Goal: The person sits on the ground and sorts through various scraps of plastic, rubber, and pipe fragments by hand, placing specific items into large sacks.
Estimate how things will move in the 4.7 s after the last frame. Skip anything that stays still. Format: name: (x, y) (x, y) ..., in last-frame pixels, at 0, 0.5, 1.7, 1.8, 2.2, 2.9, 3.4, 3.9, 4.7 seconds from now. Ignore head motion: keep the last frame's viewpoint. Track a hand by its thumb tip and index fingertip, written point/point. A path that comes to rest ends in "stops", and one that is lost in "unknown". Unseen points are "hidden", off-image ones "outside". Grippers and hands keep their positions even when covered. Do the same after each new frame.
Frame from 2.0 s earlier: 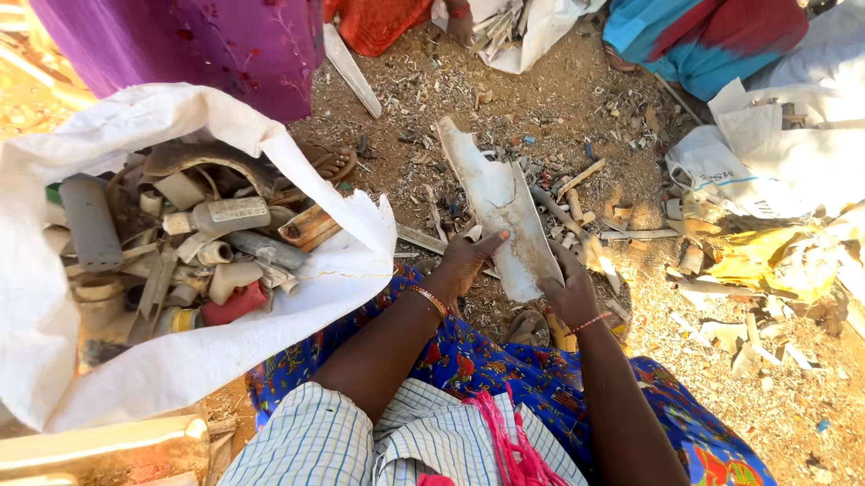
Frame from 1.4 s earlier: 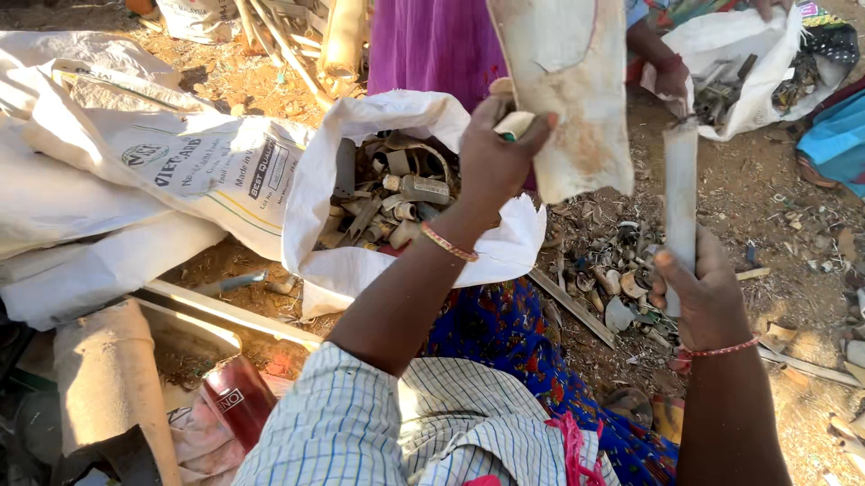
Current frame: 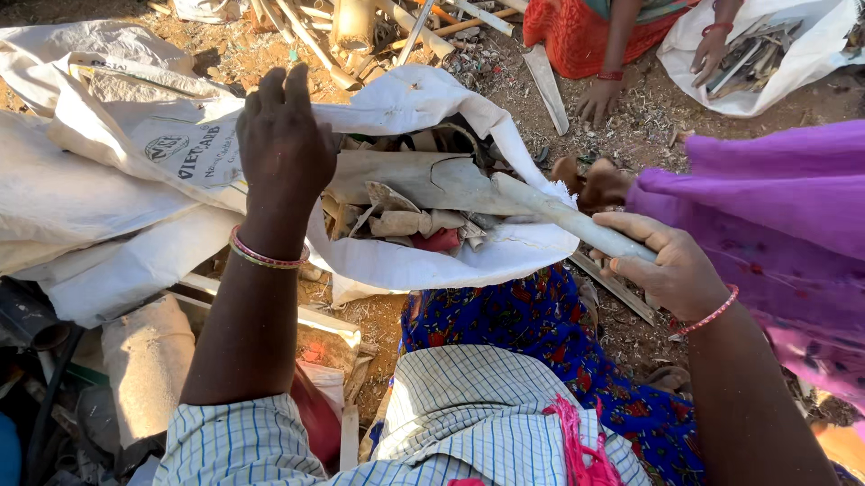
plain gray pipe: (574, 223) (574, 258) outside (847, 290) (807, 280) (815, 295) (853, 265) outside (808, 291)
open white woven sack: (432, 189) (450, 177) (469, 218) stops
flat gray-green plastic strip: (615, 288) (615, 288) (615, 288) (615, 288) (615, 288) (619, 258) (634, 236) stops
left hand: (324, 127)/(297, 74) (392, 54)/(389, 47) (724, 283)/(712, 267) (702, 268)/(694, 259) (715, 281)/(710, 274) (707, 296)/(700, 286) (720, 290)/(715, 280) (719, 295)/(712, 284) (710, 302)/(700, 290)
right hand: (614, 263)/(598, 221) (612, 290)/(595, 261) outside (858, 302)/outside (811, 287)/(820, 290) (834, 305)/(834, 310) (853, 271)/(861, 273) outside (827, 297)/(822, 296)

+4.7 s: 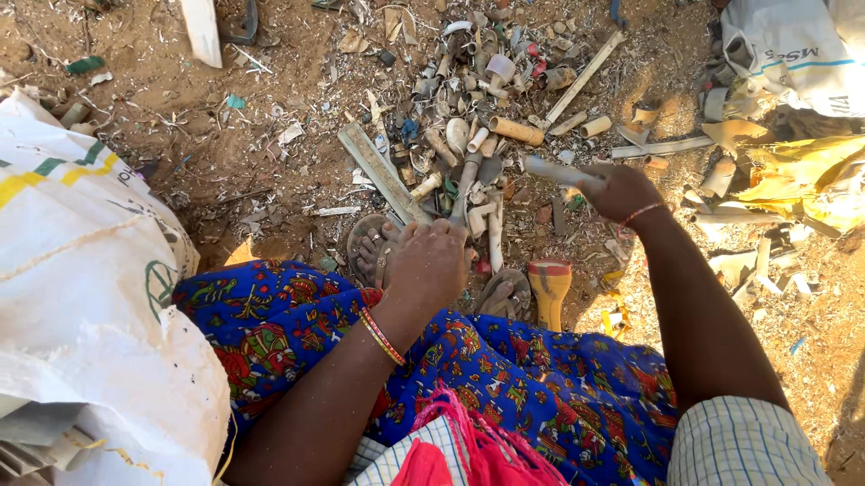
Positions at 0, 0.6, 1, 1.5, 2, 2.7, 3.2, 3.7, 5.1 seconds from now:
plain gray pipe: (565, 175) (521, 118) (494, 211) (564, 104) (520, 208) (546, 138) (532, 163) (463, 165) (440, 166)
dirty gray pipe with coupling: (465, 189) (465, 189) hidden hidden hidden hidden hidden hidden (508, 213)
left hand: (469, 257)/(458, 238) (473, 251)/(462, 238) (473, 264)/(460, 247) (472, 256)/(462, 244) (470, 259)/(461, 241) (465, 259)/(458, 244) (482, 239)/(466, 237) (468, 228)/(448, 213) (445, 209)/(445, 225)
right hand: (580, 183)/(577, 175) (530, 133)/(533, 116) (520, 233)/(517, 208) (561, 118)/(569, 110) (540, 232)/(532, 204) (550, 158)/(552, 142) (574, 183)/(561, 178) (422, 311)/(428, 294) (497, 244)/(518, 218)

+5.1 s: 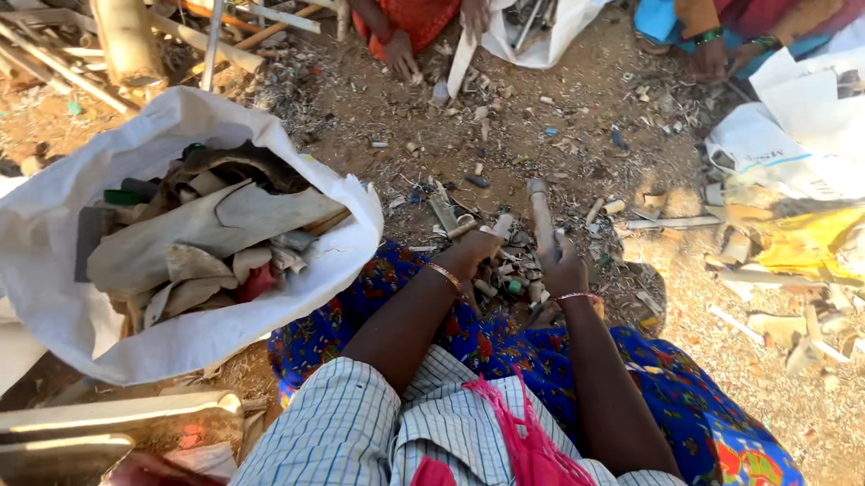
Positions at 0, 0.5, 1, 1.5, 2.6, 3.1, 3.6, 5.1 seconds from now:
plain gray pipe: (499, 231) (507, 233) (500, 246) (509, 209) (199, 245) (229, 257) stops
dirty gray pipe with coupling: (543, 223) (525, 225) (536, 246) (534, 235) (171, 220) (118, 212) hidden hidden
left hand: (500, 235)/(501, 249) (511, 238)/(513, 249) (508, 236)/(514, 246) (514, 236)/(512, 233) (165, 234)/(155, 193) (473, 303)/(464, 251) (525, 244)/(513, 234) (508, 211)/(504, 211)
right hand: (540, 250)/(556, 236) (537, 245)/(544, 231) (548, 237)/(527, 242) (544, 234)/(534, 234) (383, 277)/(376, 247) (481, 225)/(477, 204) (567, 290)/(568, 286) (501, 260)/(509, 230)

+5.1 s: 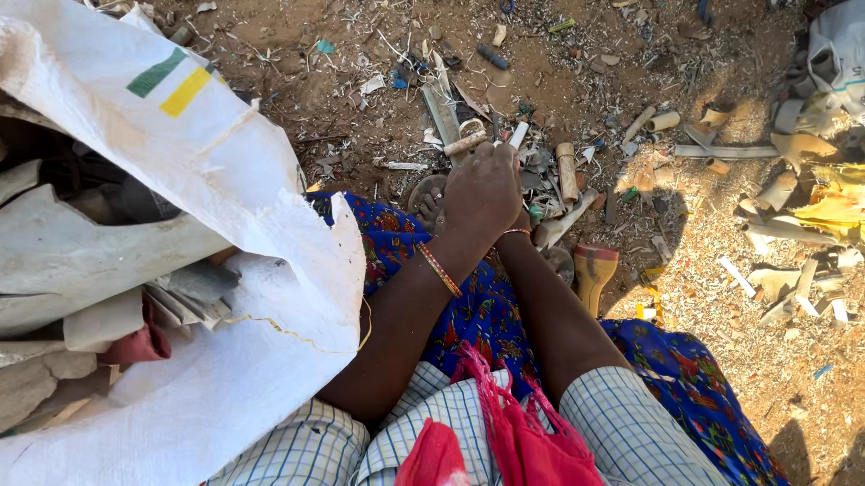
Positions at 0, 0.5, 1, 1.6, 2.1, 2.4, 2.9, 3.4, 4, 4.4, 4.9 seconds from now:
flat teal plastic piece: hidden hidden hidden hidden (547, 215) (532, 180) (526, 153) (506, 152) (522, 162) (519, 166) (529, 183)
bunch of small beige and gray scraps: hidden hidden hidden hidden hidden hidden hidden (547, 163) (522, 210) (527, 221) (564, 203)
left hand: (513, 163)/(505, 157) (512, 176)/(502, 168) (510, 188)/(501, 175) (505, 172)/(501, 167) (498, 184)/(508, 157) (536, 176)/(516, 167) (530, 166)/(508, 152) (535, 152)/(505, 135) (542, 165)/(517, 158) (535, 169)/(518, 161) (546, 192)/(528, 176)
right hand: (477, 193)/(498, 160) (657, 241)/(646, 241) (787, 450)/(811, 434) (498, 210)/(501, 201) (559, 232)/(560, 238) (554, 205)/(543, 212) (474, 218)/(480, 216) (564, 169)/(558, 160) (528, 224)/(544, 178) (543, 199)/(545, 196) (599, 199)/(600, 192)

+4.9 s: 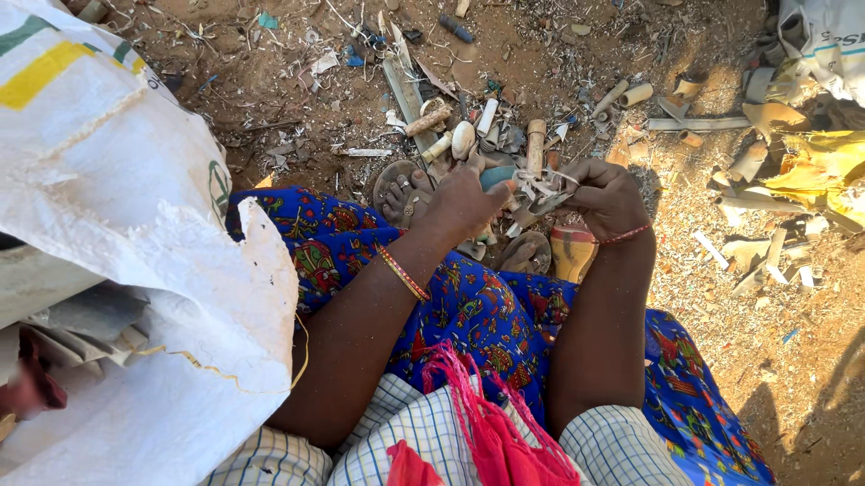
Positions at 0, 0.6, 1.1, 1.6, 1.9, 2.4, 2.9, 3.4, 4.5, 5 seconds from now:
bunch of small beige and gray scraps: (534, 197) (523, 193) (506, 177) (474, 175) (474, 182) (417, 146) (472, 202) (437, 238) (474, 169) (487, 179)
white plastic lattice piece: hidden hidden hidden hidden hidden hidden (495, 223) (479, 199) (498, 192) (511, 196)
small red plastic piece: hidden hidden hidden hidden hidden hidden hidden hidden (504, 219) (630, 200)
left hand: (514, 186)/(496, 169) (528, 216)/(510, 161) (508, 201)/(503, 178) (485, 195)/(482, 179) (482, 201)/(477, 186) (424, 167)/(412, 145) (474, 241)/(463, 223) (469, 203)/(465, 186) (490, 195)/(471, 181) (504, 203)/(477, 179)
right hand: (570, 191)/(571, 183) (551, 181)/(554, 178) (530, 195)/(523, 180) (515, 220)/(518, 229) (513, 231)/(517, 227) (521, 216)/(511, 208) (479, 248)/(478, 236) (530, 234)/(487, 267) (489, 223)/(491, 193) (637, 186)/(631, 185)

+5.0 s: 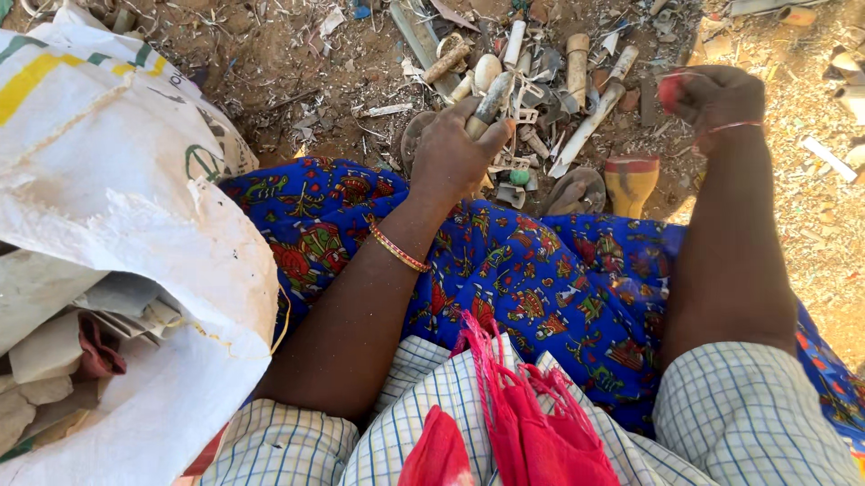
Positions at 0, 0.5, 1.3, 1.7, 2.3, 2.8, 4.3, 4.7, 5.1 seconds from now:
open white woven sack: (122, 257) (122, 257) (122, 257) (122, 257) (122, 257) (122, 257) outside outside outside
bunch of small beige and gray scraps: (489, 105) (491, 115) (505, 104) (495, 114) (496, 96) (501, 82) hidden hidden hidden
white plastic lattice piece: (519, 119) (519, 128) (540, 113) (519, 132) (526, 108) (534, 81) hidden hidden hidden
small red plastic piece: (670, 92) (712, 137) (716, 108) (716, 108) hidden hidden hidden hidden hidden
long stained white pipe piece: (588, 128) (588, 128) (590, 43) (587, 87) (646, 117) (690, 89) outside stops
short tan pipe with collar: (577, 70) (577, 70) (575, 43) (569, 90) (637, 85) (734, 22) hidden hidden hidden
left hand: (509, 127)/(481, 109) (512, 135)/(483, 122) (530, 118)/(506, 109) (517, 133)/(489, 120) (510, 120)/(480, 93) (516, 121)/(498, 94) outside outside outside
right hand: (692, 75)/(684, 76) (706, 136)/(723, 147) (566, 78)/(596, 66) (565, 125)/(608, 90) (612, 108)/(620, 91) (669, 34)/(685, 12) (205, 163)/(232, 35) (184, 131)/(203, 87) (171, 204)/(148, 139)

